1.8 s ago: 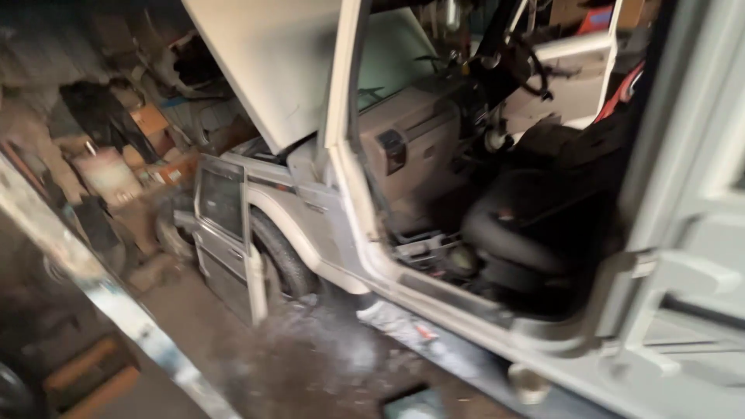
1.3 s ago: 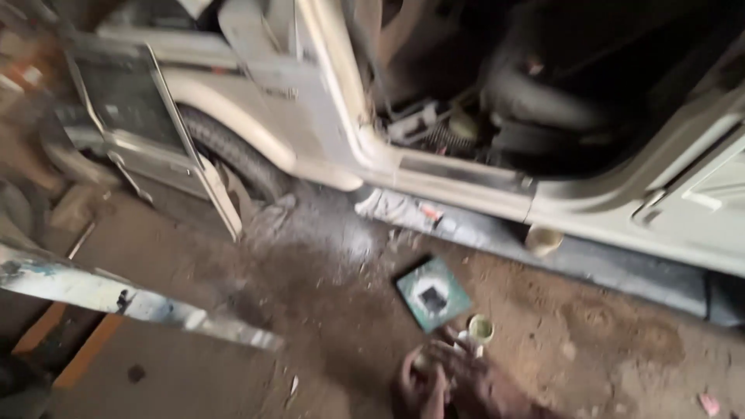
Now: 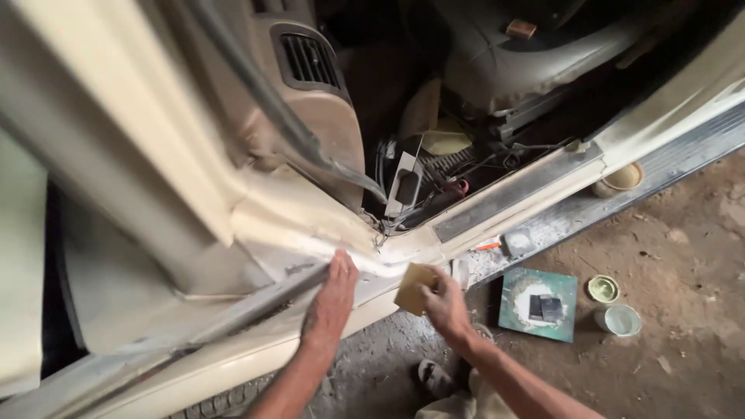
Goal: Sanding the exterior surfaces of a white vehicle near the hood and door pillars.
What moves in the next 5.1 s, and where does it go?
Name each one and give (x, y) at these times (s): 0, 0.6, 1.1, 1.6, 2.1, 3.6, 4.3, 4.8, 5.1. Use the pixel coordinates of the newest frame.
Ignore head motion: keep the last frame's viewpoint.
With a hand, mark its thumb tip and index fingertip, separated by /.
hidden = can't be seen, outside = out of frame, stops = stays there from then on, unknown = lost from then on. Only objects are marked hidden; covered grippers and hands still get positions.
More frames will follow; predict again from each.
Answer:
tan sandpaper sheet: (416, 289) hidden hidden hidden hidden (328, 247) (412, 289) (451, 308) (434, 315)
left hand: (342, 297)/(346, 262) (276, 256)/(280, 234) (281, 253)/(286, 235) (287, 254)/(290, 237) (284, 246)/(290, 232) (292, 249)/(295, 239) (297, 257)/(298, 245) (329, 293)/(336, 261) (325, 297)/(340, 268)
right hand: (421, 288)/(418, 272) (351, 267)/(346, 251) (351, 268)/(344, 251) (347, 264)/(333, 252) (348, 260)/(336, 260) (345, 255)/(337, 246) (357, 273)/(343, 256) (448, 310)/(445, 302) (437, 317)/(443, 304)

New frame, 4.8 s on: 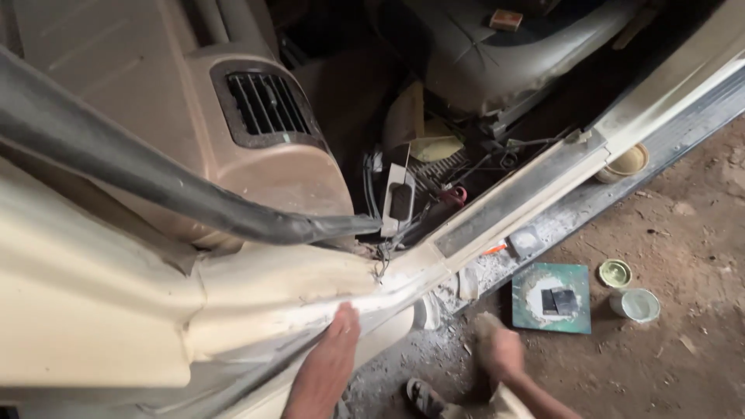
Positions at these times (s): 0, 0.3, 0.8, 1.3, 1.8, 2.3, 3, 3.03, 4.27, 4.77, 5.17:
tan sandpaper sheet: (482, 328) (466, 341) (433, 354) (388, 372) (324, 399) hidden hidden hidden hidden (546, 411) (416, 360)
left hand: (348, 350)/(350, 310) (343, 350)/(354, 312) (299, 385)/(306, 338) (307, 415)/(317, 369) outside/(320, 381) (318, 392)/(318, 374) (349, 357)/(348, 330) (353, 358)/(352, 328) unknown
right hand: (480, 331)/(474, 322) (470, 344)/(473, 326) (360, 355)/(353, 318) (345, 387)/(356, 344) (338, 392)/(363, 350) (365, 358)/(349, 337) (407, 352)/(395, 326) (415, 355)/(403, 329) (378, 336)/(376, 320) (538, 411)/(541, 406) (418, 376)/(418, 354)

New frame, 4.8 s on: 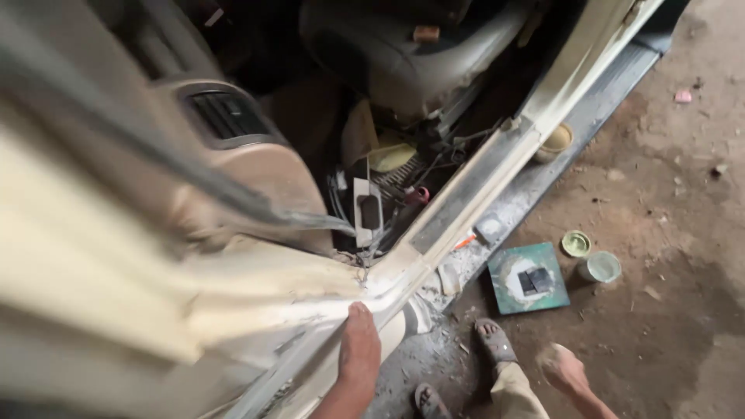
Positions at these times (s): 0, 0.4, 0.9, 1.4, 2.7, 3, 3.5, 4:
tan sandpaper sheet: (548, 356) (412, 307) (520, 349) (402, 275) (434, 377) (374, 333) (320, 260) (321, 256)
left hand: (371, 340)/(368, 311) (295, 333)/(281, 279) (340, 324)/(343, 296) (289, 310)/(188, 335) (265, 297)/(94, 337) (266, 306)/(119, 322) (275, 320)/(142, 318) (272, 316)/(125, 332)
right hand: (541, 357)/(543, 353) (416, 320)/(413, 303) (521, 344)/(523, 325) (414, 276)/(408, 257) (421, 362)/(421, 358) (356, 323)/(362, 311) (305, 281)/(317, 270) (304, 280)/(314, 266)

